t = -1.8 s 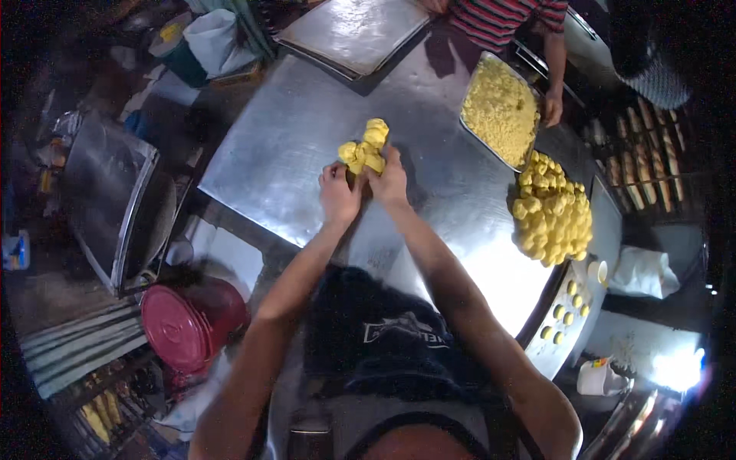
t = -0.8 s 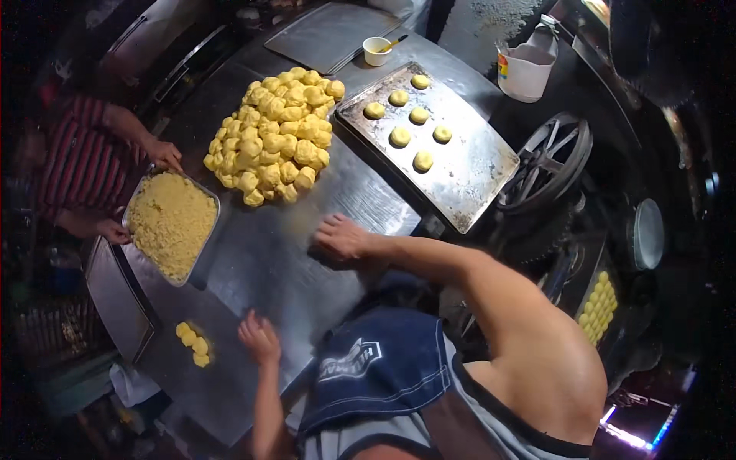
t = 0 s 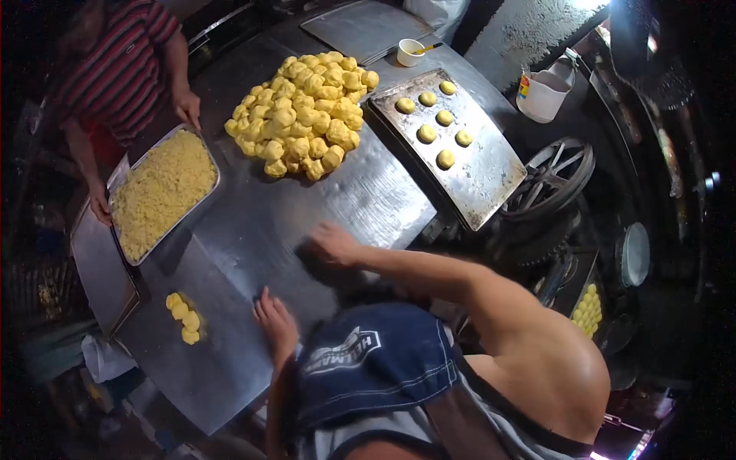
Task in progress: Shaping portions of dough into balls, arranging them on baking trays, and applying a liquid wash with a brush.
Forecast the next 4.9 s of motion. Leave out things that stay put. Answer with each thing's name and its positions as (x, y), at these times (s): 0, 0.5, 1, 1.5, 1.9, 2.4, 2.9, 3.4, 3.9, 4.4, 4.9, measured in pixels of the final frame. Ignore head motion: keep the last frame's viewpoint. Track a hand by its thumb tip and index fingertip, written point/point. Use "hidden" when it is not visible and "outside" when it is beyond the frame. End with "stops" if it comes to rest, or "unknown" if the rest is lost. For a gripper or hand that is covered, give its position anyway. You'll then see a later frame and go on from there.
yellow dough ball: hidden hidden hidden hidden hidden hidden (266, 317) (395, 176) (462, 109) stops
left hand: (273, 298)/(263, 288) (272, 298)/(260, 288) (281, 301)/(271, 291) (270, 306)/(261, 295) (265, 298)/(258, 291) (266, 276)/(255, 275) (271, 318)/(257, 311) (389, 179)/(381, 166) (458, 110)/(453, 102) (277, 293)/(255, 280) (207, 334)/(190, 339)
right hand: (317, 250)/(311, 239) (325, 241)/(319, 233) (330, 253)/(324, 247) (335, 254)/(324, 243) (302, 237)/(309, 227) (281, 239)/(293, 226) (328, 245)/(325, 231) (471, 129)/(477, 123) (472, 156)/(478, 146) (370, 173)/(364, 161) (184, 297)/(175, 290)

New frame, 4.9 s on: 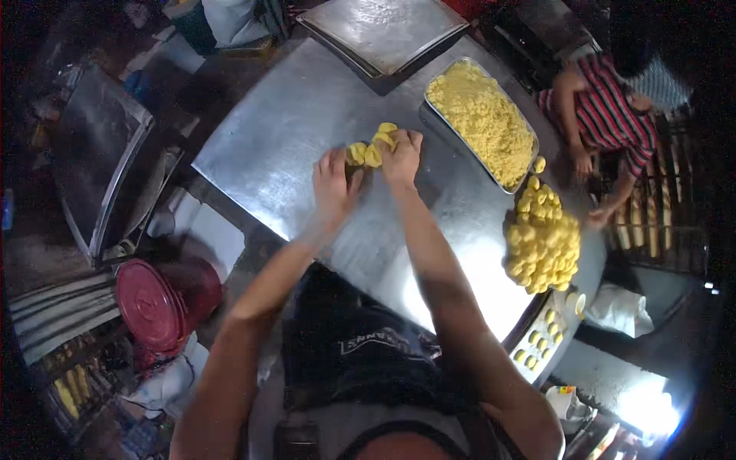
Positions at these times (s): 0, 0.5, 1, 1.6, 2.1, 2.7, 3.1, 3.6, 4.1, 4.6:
yellow dough ball: (354, 154) (351, 245) (366, 240) hidden hidden hidden hidden hidden hidden hidden
left hand: (358, 172)/(346, 150) (365, 250)/(355, 237) (374, 243)/(378, 228) (398, 221)/(402, 205) (406, 216)/(415, 203) (410, 208)/(413, 194) (395, 215)/(403, 202) (402, 208)/(409, 197) (404, 213)/(412, 201) (394, 228)/(397, 216)
right hand: (388, 138)/(396, 127) (439, 307)/(446, 302) (443, 291)/(449, 282) (455, 276)/(466, 264) (457, 283)/(467, 272) (457, 251)/(460, 246) (456, 267)/(468, 258) (457, 259)/(470, 248) (466, 255)/(478, 248) (457, 267)/(465, 263)

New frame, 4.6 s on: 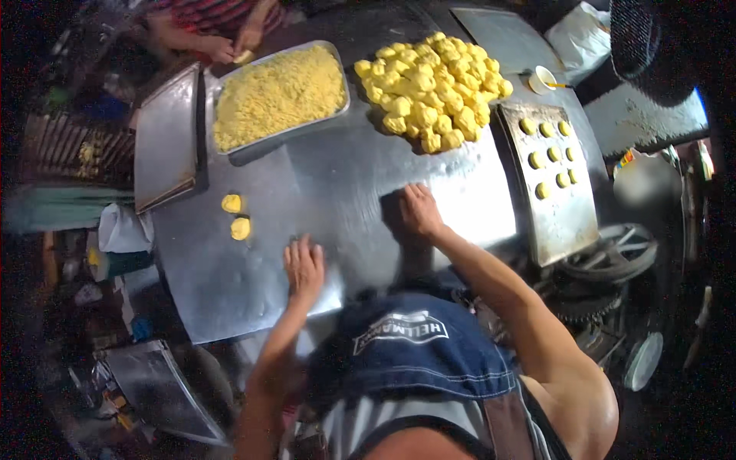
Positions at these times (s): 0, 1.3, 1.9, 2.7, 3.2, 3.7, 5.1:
yellow dough ball: hidden hidden (579, 203) (574, 178) hidden hidden (583, 235)
yellow dough ball: hidden (305, 272) (576, 217) hidden hidden hidden (562, 242)
left hand: (312, 246)/(307, 235) (305, 272)/(293, 261) (552, 220)/(554, 205) (378, 222)/(369, 203) (274, 282)/(248, 272) (243, 232)/(226, 228) (307, 246)/(299, 238)
right hand: (403, 203)/(406, 191) (416, 222)/(413, 197) (567, 200)/(567, 203) (558, 169)/(562, 168) (246, 240)/(235, 221) (320, 226)/(336, 220) (388, 215)/(391, 210)

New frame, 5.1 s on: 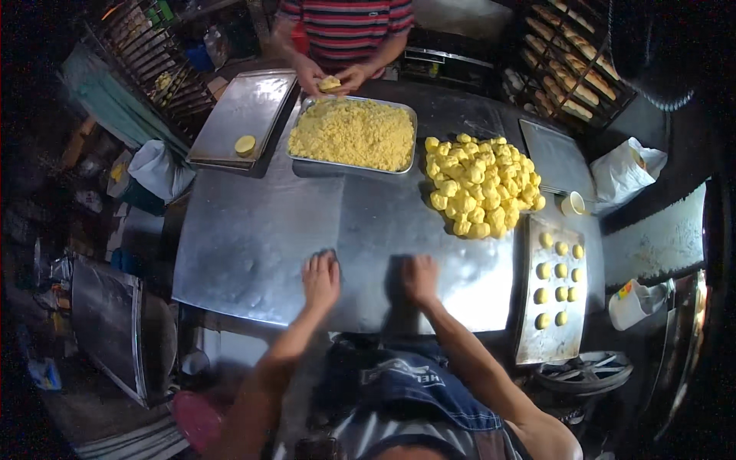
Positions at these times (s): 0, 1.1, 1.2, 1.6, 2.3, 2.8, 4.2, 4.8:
yellow dough ball: hidden hidden hidden hidden hidden hidden (307, 281) (499, 330)
left hand: (335, 264)/(331, 256) (335, 262)/(329, 249) (322, 290)/(320, 275) (341, 257)/(338, 247) (309, 276)/(308, 265) (311, 258)/(307, 248) (314, 272)/(312, 262) (500, 330)/(501, 319)
right hand: (407, 265)/(411, 263) (419, 260)/(420, 241) (421, 283)/(414, 270) (420, 269)/(425, 252) (417, 278)/(418, 263) (420, 265)/(423, 253) (422, 273)/(426, 256) (580, 310)/(582, 313)

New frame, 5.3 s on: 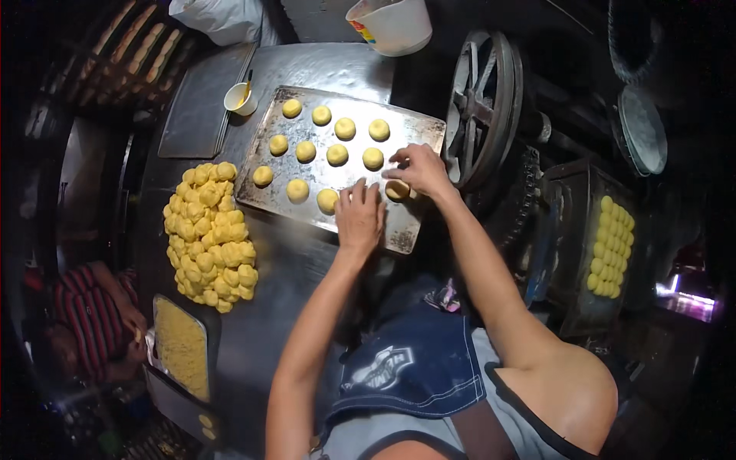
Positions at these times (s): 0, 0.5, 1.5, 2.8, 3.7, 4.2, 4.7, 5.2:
metal baking tray: (342, 164) (338, 166) (245, 249) outside outside (183, 436) (162, 408) (176, 427)
yellow dough ball: (345, 129) (345, 129) (275, 177) outside (220, 458) (176, 420) (157, 395) (172, 420)
yellow dough ball: (321, 115) (321, 115) (243, 152) outside (202, 448) (163, 407) (147, 384) (162, 410)
yellow dough ball: (373, 159) (373, 159) (314, 229) outside outside (192, 439) (169, 412) (183, 433)
yellow dough ball: (367, 203) (367, 203) (310, 272) outside outside (195, 448) (172, 422) (185, 441)
yellow dough ball: (379, 130) (379, 130) (318, 197) outside outside (188, 431) (166, 405) (181, 427)
yellow dough ball: (397, 190) (404, 188) (346, 282) outside outside (203, 456) (177, 427) (191, 445)
left hand: (385, 201)/(376, 187) (365, 241)/(356, 244) (330, 353)/(306, 345) outside outside outside outside outside
right hand: (389, 171)/(399, 159) (409, 108)/(413, 106) (349, 126)/(348, 146) outside/(268, 455) (210, 456)/(215, 447) (164, 423)/(170, 421) (153, 397)/(155, 395) (170, 418)/(170, 417)

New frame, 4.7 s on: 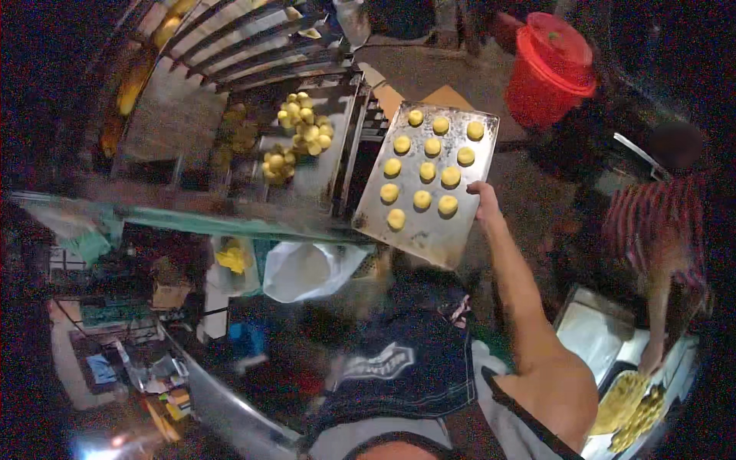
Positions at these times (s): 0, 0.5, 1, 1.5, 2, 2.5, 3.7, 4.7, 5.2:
metal baking tray: (427, 183) (366, 194) (353, 203) (375, 173) hidden hidden hidden hidden hidden
yellow dough ball: (451, 176) (382, 187) (364, 198) hidden hidden hidden hidden hidden hidden
yellow dough ball: (466, 155) (395, 164) (377, 179) hidden hidden hidden hidden hidden hidden
yellow dough ball: (422, 200) (359, 212) (343, 221) hidden hidden hidden hidden hidden hidden
yellow dough ball: (389, 193) (330, 208) hidden hidden hidden hidden hidden hidden hidden
yellow dough ball: (447, 205) (381, 214) (363, 224) hidden hidden hidden hidden hidden hidden
yellow dough ball: (396, 219) (338, 232) hidden hidden hidden hidden hidden hidden hidden
left hand: (334, 388)/(336, 390) (310, 409)/(315, 410) (327, 427)/(331, 428) (328, 422)/(333, 424) (355, 418)/(359, 418) unknown
right hand: (471, 184)/(464, 182) (400, 193)/(396, 189) (381, 204)/(380, 202) (360, 183)/(360, 189) (395, 245)/(393, 238) (352, 318)/(351, 313) outside outside outside

